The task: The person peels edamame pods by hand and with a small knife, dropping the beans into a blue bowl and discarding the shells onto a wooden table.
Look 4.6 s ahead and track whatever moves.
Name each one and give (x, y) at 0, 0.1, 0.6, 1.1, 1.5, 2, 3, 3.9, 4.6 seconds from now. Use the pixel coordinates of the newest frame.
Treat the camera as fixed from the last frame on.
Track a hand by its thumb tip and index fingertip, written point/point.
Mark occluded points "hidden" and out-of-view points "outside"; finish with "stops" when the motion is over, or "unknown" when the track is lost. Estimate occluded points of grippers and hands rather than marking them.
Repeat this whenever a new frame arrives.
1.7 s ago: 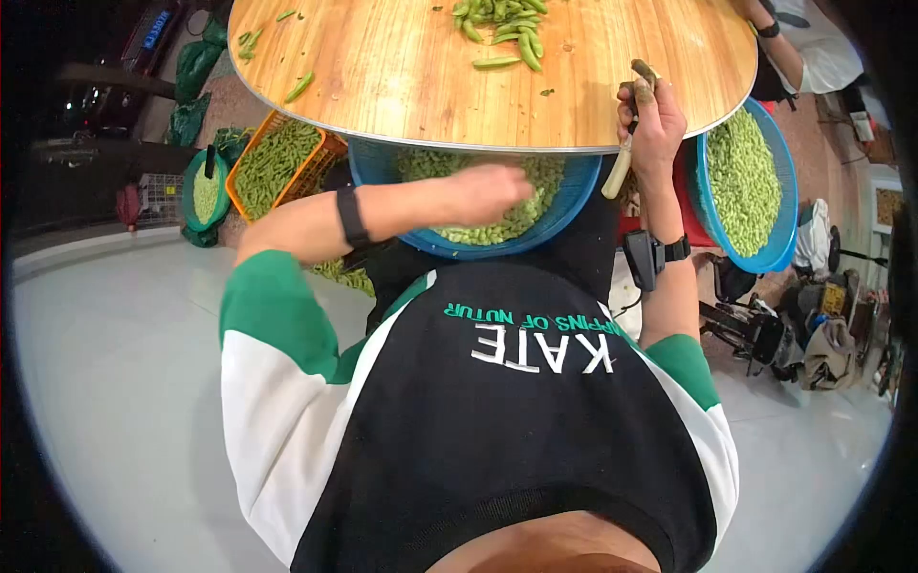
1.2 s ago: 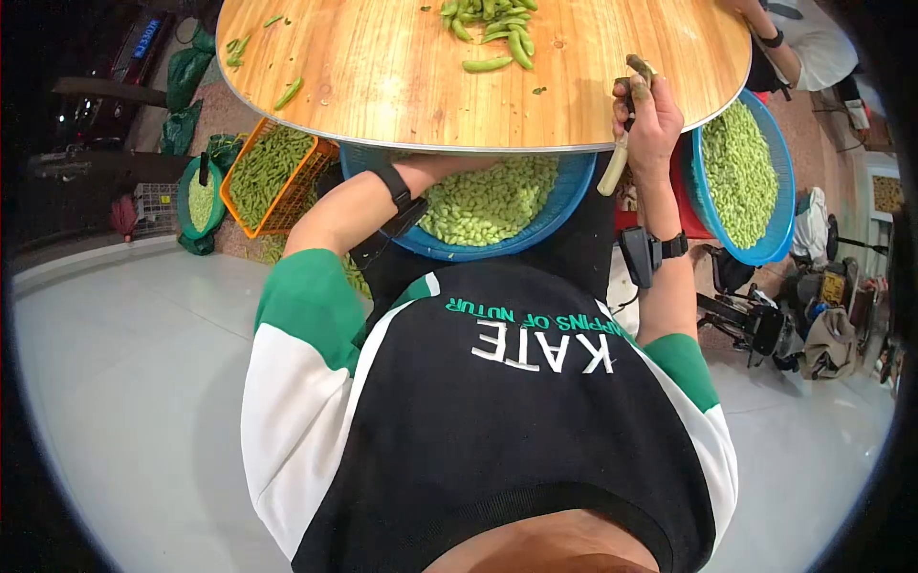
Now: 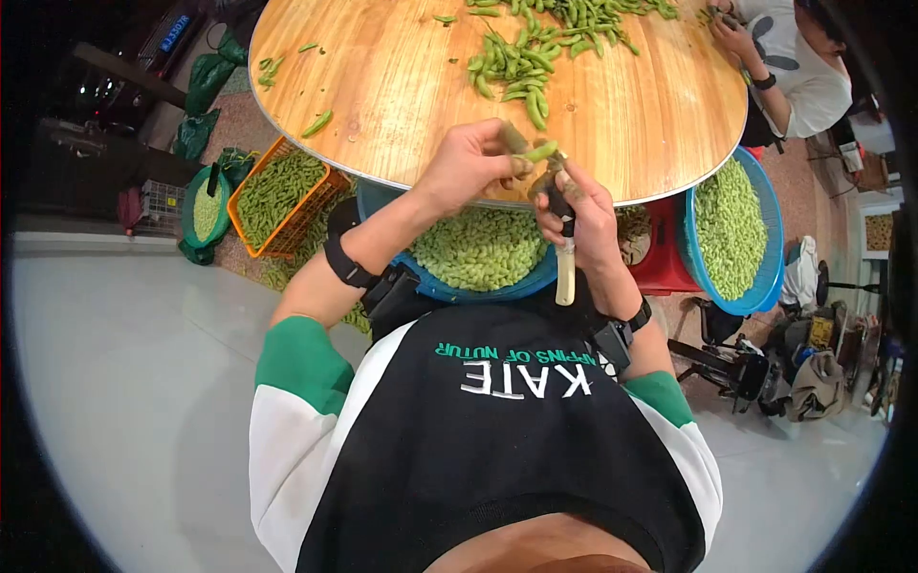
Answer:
small knife with cream handle: (567, 241) (562, 243) (549, 248) (556, 257) (554, 262) (549, 221) (536, 237) (573, 253) (552, 254)
green edamame pod: (539, 152) (539, 152) (529, 159) (521, 172) (522, 173) (518, 197) (505, 222) hidden hidden
green edamame pod: hidden hidden hidden hidden hidden hidden hidden (516, 113) (530, 168)
left hand: (526, 165)/(524, 154) (526, 169)/(526, 156) (518, 170)/(512, 159) (509, 179)/(502, 169) (504, 185)/(507, 191) (503, 212)/(504, 210) (492, 244)/(495, 224) (512, 125)/(512, 113) (514, 177)/(510, 183)
right hand: (564, 177)/(550, 178) (559, 178)/(544, 181) (547, 179)/(527, 176) (551, 181)/(528, 176) (546, 193)/(524, 185) (521, 206)/(533, 173) (523, 233)/(524, 214) (570, 198)/(551, 176) (546, 191)/(523, 175)

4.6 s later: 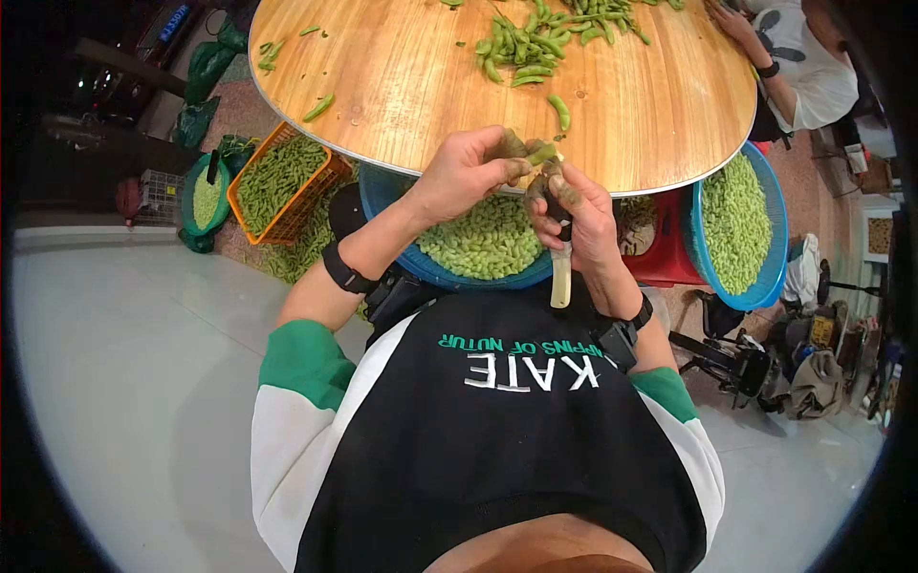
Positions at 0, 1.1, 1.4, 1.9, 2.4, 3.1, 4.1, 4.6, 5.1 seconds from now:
small knife with cream handle: (562, 244) (560, 245) (566, 204) (553, 213) (555, 228) hidden (575, 251) stops
green edamame pod: (541, 155) (536, 162) (539, 176) (530, 202) (519, 226) hidden hidden hidden hidden
green edamame pod: (561, 112) (561, 112) (561, 112) (561, 112) (561, 112) (566, 113) (563, 160) stops
left hand: (524, 164)/(519, 169) (525, 176)/(526, 187) (520, 198)/(512, 200) (515, 219)/(517, 226) (501, 228)/(511, 213) (565, 113)/(553, 99) (547, 167)/(553, 161) (538, 180)/(536, 168) (539, 164)/(542, 171)
right hand: (557, 179)/(534, 162) (547, 185)/(537, 173) (539, 188)/(552, 153) (540, 205)/(547, 191) (542, 224)/(546, 208) (542, 231)/(546, 213) (583, 181)/(561, 170) stops

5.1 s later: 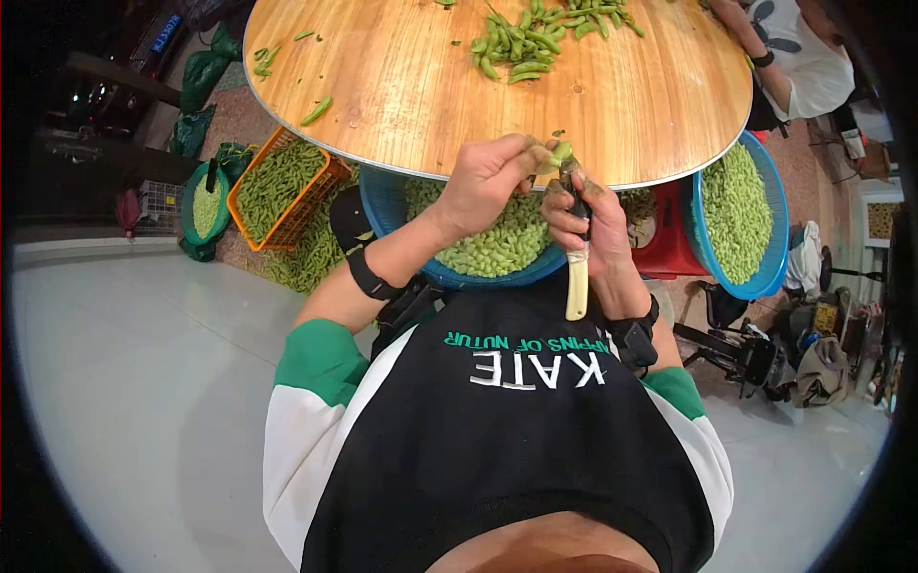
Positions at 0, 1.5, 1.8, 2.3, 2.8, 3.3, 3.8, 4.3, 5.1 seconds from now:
small knife with cream handle: (578, 252) (531, 225) (532, 220) (538, 226) (554, 215) (558, 226) (557, 238) (568, 241) (561, 252)
green edamame pod: (558, 155) (512, 209) (515, 209) (414, 195) hidden hidden hidden hidden hidden
green edamame pod: hidden hidden hidden hidden hidden (507, 118) (524, 148) (531, 160) (536, 160)
left hand: (539, 159)/(543, 166) (509, 222)/(513, 203) (509, 225)/(517, 198) (405, 203)/(405, 195) (494, 76)/(496, 66) (495, 124)/(503, 120) (510, 159)/(520, 163) (513, 162)/(525, 169) (524, 168)/(520, 172)
right hand: (582, 174)/(558, 164) (524, 223)/(525, 202) (528, 224)/(528, 201) (530, 227)/(531, 205) (535, 215)/(540, 197) (547, 159)/(526, 144) (548, 168)/(526, 163) (555, 174)/(535, 173) (558, 176)/(540, 165)

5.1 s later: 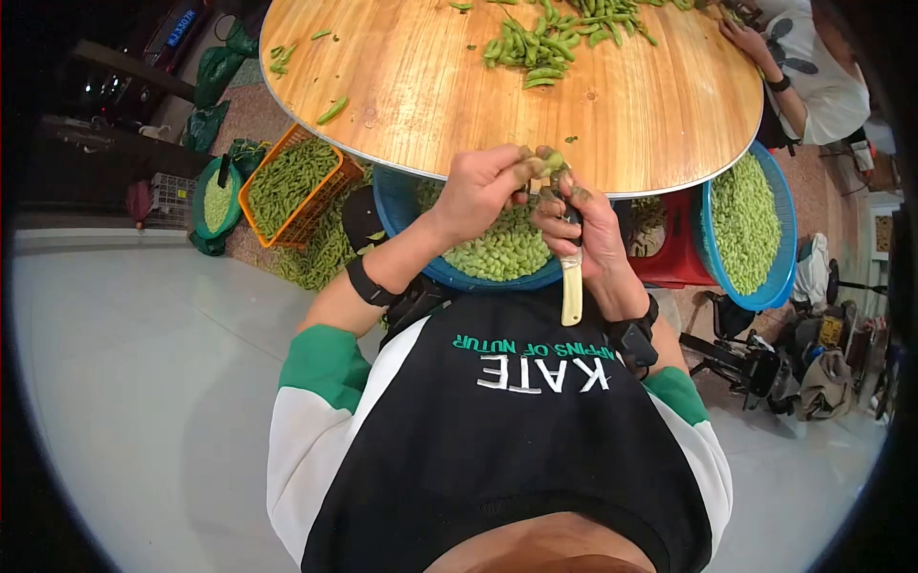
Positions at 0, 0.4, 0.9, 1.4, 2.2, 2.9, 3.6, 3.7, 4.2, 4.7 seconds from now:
small knife with cream handle: (571, 256) (574, 213) (556, 222) (567, 217) (587, 238) (577, 248) (570, 253) (567, 252) (575, 202) (552, 225)
green edamame pod: (549, 165) (543, 171) (483, 205) hidden hidden hidden hidden hidden hidden hidden
green edamame pod: hidden hidden hidden hidden (521, 86) (558, 156) (548, 158) (548, 159) (547, 184) (526, 220)
left hand: (537, 173)/(533, 177) (530, 177)/(525, 191) (462, 215)/(461, 209) (531, 80)/(533, 75) (505, 94)/(501, 92) (538, 158)/(545, 159) (535, 175)/(530, 165) (531, 167)/(533, 169) (533, 200)/(527, 197) (513, 224)/(517, 221)
right hand: (570, 182)/(553, 170) (546, 188)/(552, 158) (541, 217)/(542, 199) (542, 218)/(544, 198) (589, 171)/(568, 150) (582, 177)/(561, 171) (573, 173)/(555, 171) (572, 173)/(553, 169) (553, 189)/(559, 163) (541, 218)/(546, 208)

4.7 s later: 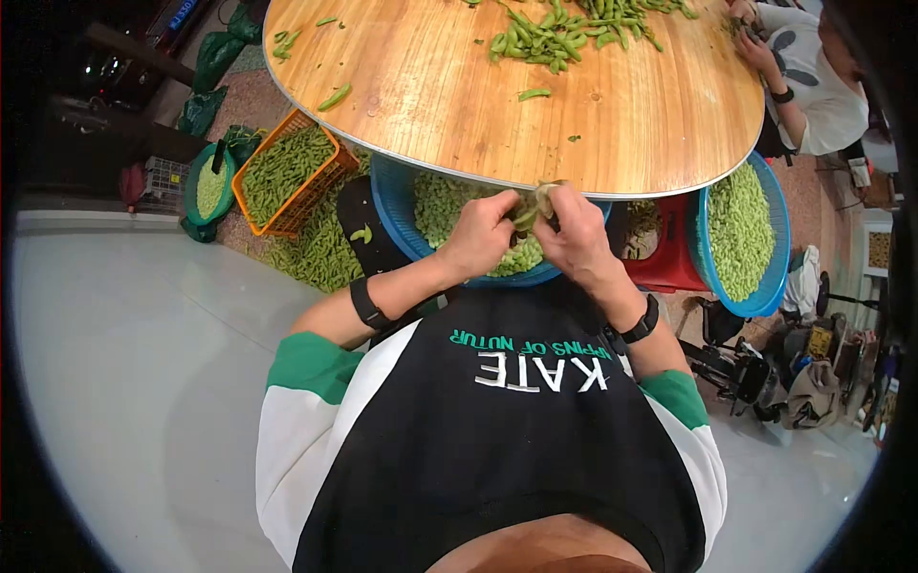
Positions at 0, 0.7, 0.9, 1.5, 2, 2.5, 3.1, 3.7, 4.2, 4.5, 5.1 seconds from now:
small knife with cream handle: (552, 222) (538, 230) (567, 216) (571, 232) (576, 235) (577, 203) (563, 222) (569, 218) (570, 231) (580, 241) (574, 243)
small green edamame pod: (535, 95) (535, 95) (543, 91) (553, 142) (550, 160) (536, 185) hidden hidden hidden hidden hidden
green edamame pod: hidden hidden hidden hidden hidden hidden hidden (553, 117) (558, 141) (557, 151) (563, 144)
left hand: (513, 219)/(516, 217) (461, 124)/(462, 117) (533, 88)/(534, 85) (547, 142)/(543, 152) (540, 150)/(541, 159) (525, 178)/(523, 187) (494, 39)/(485, 36) (530, 117)/(534, 114) (536, 146)/(544, 142) (533, 151)/(545, 152) (545, 158)/(547, 152)
right hand: (542, 215)/(548, 204) (515, 234)/(529, 221) (546, 212)/(539, 185) (572, 166)/(548, 150) (566, 183)/(550, 156) (549, 193)/(556, 168) (542, 223)/(538, 196) (573, 153)/(552, 127) (578, 164)/(554, 153) (584, 167)/(559, 157) (583, 165)/(553, 142)

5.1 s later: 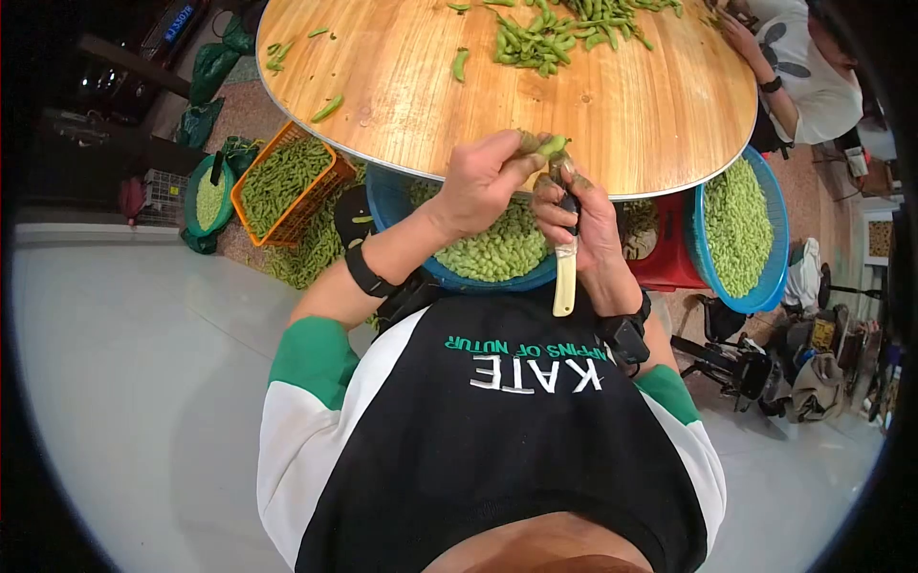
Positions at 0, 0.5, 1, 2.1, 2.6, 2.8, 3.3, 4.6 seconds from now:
small knife with cream handle: (567, 246) (573, 215) (561, 212) (538, 228) (559, 232) (560, 238) (568, 248) (573, 199)
green edamame pod: (551, 148) (549, 170) (536, 203) (328, 79) stops
green edamame pod: (459, 64) (459, 64) (459, 64) (459, 60) (529, 134) (538, 148) (536, 160) (542, 190)
left hand: (535, 162)/(536, 156) (529, 188)/(524, 186) (526, 218)/(518, 213) (457, 73)/(446, 67) (511, 138)/(515, 145) (520, 154)/(524, 162) (519, 150)/(538, 151) (527, 218)/(520, 211)
right hand: (572, 168)/(542, 146) (552, 181)/(556, 155) (550, 203)/(554, 191) (515, 228)/(514, 211) (553, 166)/(532, 141) (556, 172)/(532, 149) (568, 175)/(545, 168) (554, 195)/(552, 176)

